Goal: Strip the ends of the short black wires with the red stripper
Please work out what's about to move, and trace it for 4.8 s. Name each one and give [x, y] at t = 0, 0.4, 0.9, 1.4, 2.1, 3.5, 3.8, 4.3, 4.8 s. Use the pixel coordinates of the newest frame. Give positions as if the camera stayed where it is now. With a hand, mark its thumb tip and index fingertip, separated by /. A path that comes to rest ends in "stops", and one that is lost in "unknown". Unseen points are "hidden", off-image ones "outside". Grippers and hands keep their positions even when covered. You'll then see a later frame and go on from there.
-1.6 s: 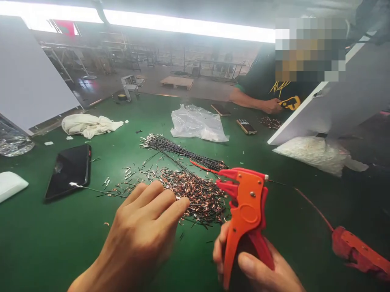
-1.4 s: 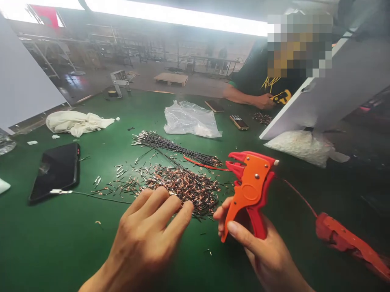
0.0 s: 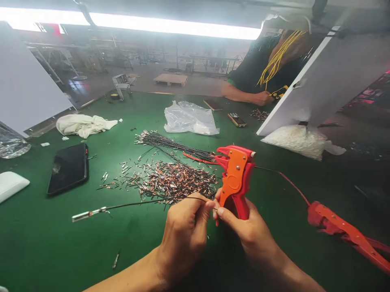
red and orange wire stripper: [234, 182] [239, 177] [239, 172] [236, 171] [235, 188] [254, 180] [245, 181] [230, 187] [228, 185]
short black wire with metal terminal: [152, 201] [179, 219] [199, 183] [189, 153] [187, 136] [226, 216] [224, 199] [221, 203] [214, 199]
left hand: [209, 202]/[214, 215] [218, 201]/[224, 211] [215, 188]/[217, 204] [205, 155]/[204, 169] [211, 139]/[206, 147] [239, 226]/[239, 235] [256, 242]/[227, 252] [255, 237]/[221, 246] [237, 221]/[219, 241]
right hand: [216, 203]/[217, 200] [219, 194]/[222, 193] [222, 187]/[226, 184] [215, 192]/[218, 185] [221, 217]/[212, 202] [236, 223]/[224, 187] [228, 234]/[218, 200] [214, 230]/[207, 204] [218, 240]/[202, 205]

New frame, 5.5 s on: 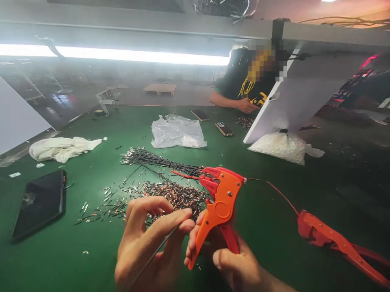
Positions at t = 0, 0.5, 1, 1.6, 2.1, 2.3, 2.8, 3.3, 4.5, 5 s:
red and orange wire stripper: [221, 210] [218, 226] [217, 234] [214, 232] [220, 221] [223, 211] [239, 202] [246, 199] [231, 215] [232, 211]
short black wire with metal terminal: [157, 251] [192, 283] [203, 279] [196, 277] [170, 281] [184, 278] [197, 266] [182, 262] [166, 210] [148, 206]
left hand: [176, 215]/[186, 213] [187, 236]/[197, 231] [181, 241]/[200, 235] [187, 241]/[198, 234] [181, 237]/[191, 236] [193, 236]/[203, 227] [205, 233]/[216, 225] [221, 254]/[226, 263] [205, 221]/[204, 236] [189, 209]/[188, 222]
right hand: [216, 263]/[203, 228] [212, 287]/[192, 257] [206, 283]/[198, 264] [207, 260]/[212, 277] [223, 261]/[198, 259] [221, 244]/[203, 249] [221, 230]/[218, 218] [226, 246]/[218, 216] [232, 251]/[212, 225] [231, 252]/[209, 227]

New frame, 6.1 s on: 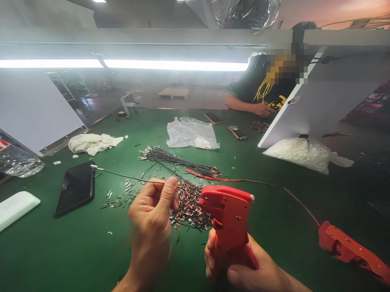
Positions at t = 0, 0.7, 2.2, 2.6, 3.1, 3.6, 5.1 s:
red and orange wire stripper: [232, 231] [227, 237] [224, 233] [225, 234] [229, 219] [231, 215] [234, 219]
short black wire with metal terminal: [137, 179] [150, 174] [180, 205] [181, 206] [181, 201] [163, 204] [165, 240]
left hand: [176, 180]/[174, 193] [177, 181]/[180, 203] [180, 202]/[185, 207] [181, 206]/[183, 214] [179, 200]/[185, 203] [182, 198]/[188, 200] [208, 219]/[211, 222]
right hand: [230, 283]/[210, 253] [221, 285]/[213, 264] [224, 274]/[226, 282] [221, 268]/[226, 283] [228, 249]/[228, 256] [235, 258]/[222, 247] [239, 272]/[220, 245]

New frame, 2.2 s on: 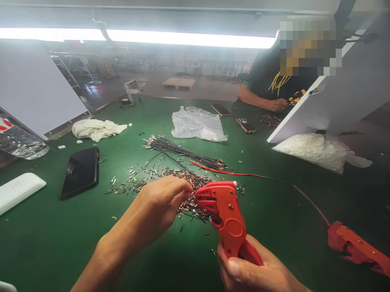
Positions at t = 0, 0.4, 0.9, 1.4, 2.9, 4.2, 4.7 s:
red and orange wire stripper: [232, 226] [233, 228] [239, 213] [241, 209] [244, 213] [233, 217] [247, 211]
short black wire with metal terminal: [186, 195] [187, 196] [187, 191] [169, 193] [171, 229] [170, 235] [183, 200]
left hand: [186, 192]/[192, 197] [186, 196]/[189, 204] [185, 190]/[191, 194] [189, 189]/[195, 191] [217, 212]/[220, 215] [215, 219]/[219, 237] [199, 200]/[207, 203]
right hand: [234, 269]/[232, 275] [230, 262]/[232, 276] [238, 244]/[236, 250] [245, 252]/[230, 240] [248, 267]/[228, 238] [229, 231]/[226, 249] [245, 240]/[228, 240]

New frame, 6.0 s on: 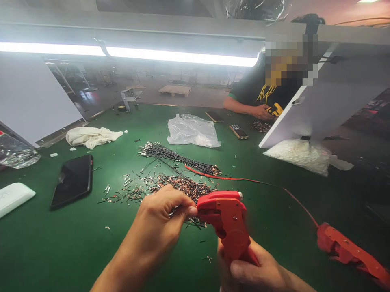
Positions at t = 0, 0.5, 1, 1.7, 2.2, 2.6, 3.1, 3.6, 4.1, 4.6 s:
red and orange wire stripper: [233, 232] [240, 232] [237, 235] [237, 237] [239, 230] [233, 235] [236, 233] [235, 235] [241, 208] [255, 210]
short black wire with metal terminal: [175, 211] [168, 209] [174, 210] [170, 211] [173, 212] [166, 211] [159, 212] [161, 211] [154, 210] [187, 225]
left hand: [189, 204]/[195, 217] [186, 206]/[187, 211] [180, 201]/[189, 212] [179, 205]/[187, 220] [187, 207]/[191, 213] [177, 204]/[186, 210] [174, 201]/[178, 217] [175, 207]/[181, 224] [180, 203]/[189, 212] [215, 229]/[214, 247]
right hand: [233, 276]/[227, 264] [236, 263]/[233, 278] [237, 265]/[234, 270] [238, 269]/[237, 284] [232, 259]/[229, 277] [239, 273]/[231, 289] [236, 272]/[221, 277] [240, 277]/[227, 284] [233, 234]/[223, 232] [233, 230]/[233, 223]

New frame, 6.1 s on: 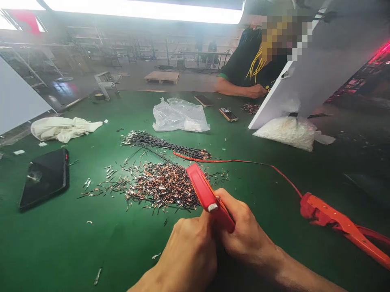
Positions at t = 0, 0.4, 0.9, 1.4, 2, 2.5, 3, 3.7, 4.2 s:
red and orange wire stripper: [213, 203] [211, 201] [238, 174] [231, 202] [225, 209] [227, 208] [227, 210] [228, 204] [222, 211]
short black wire with metal terminal: [183, 239] [183, 238] [171, 214] [158, 198] [166, 204] [167, 199] [165, 195] [162, 195] [158, 200]
left hand: [203, 235]/[219, 229] [200, 232]/[217, 234] [193, 200]/[199, 202] [178, 182]/[183, 183] [178, 188]/[186, 189] [170, 190]/[187, 192] [173, 185]/[181, 188] [170, 188]/[181, 189] [165, 192]/[176, 204]
right hand: [217, 221]/[213, 219] [215, 213]/[209, 211] [228, 204]/[220, 194] [234, 244]/[213, 232] [227, 246]/[212, 241] [224, 242]/[215, 245] [223, 237]/[231, 251] [227, 229]/[228, 253] [225, 244]/[214, 261]

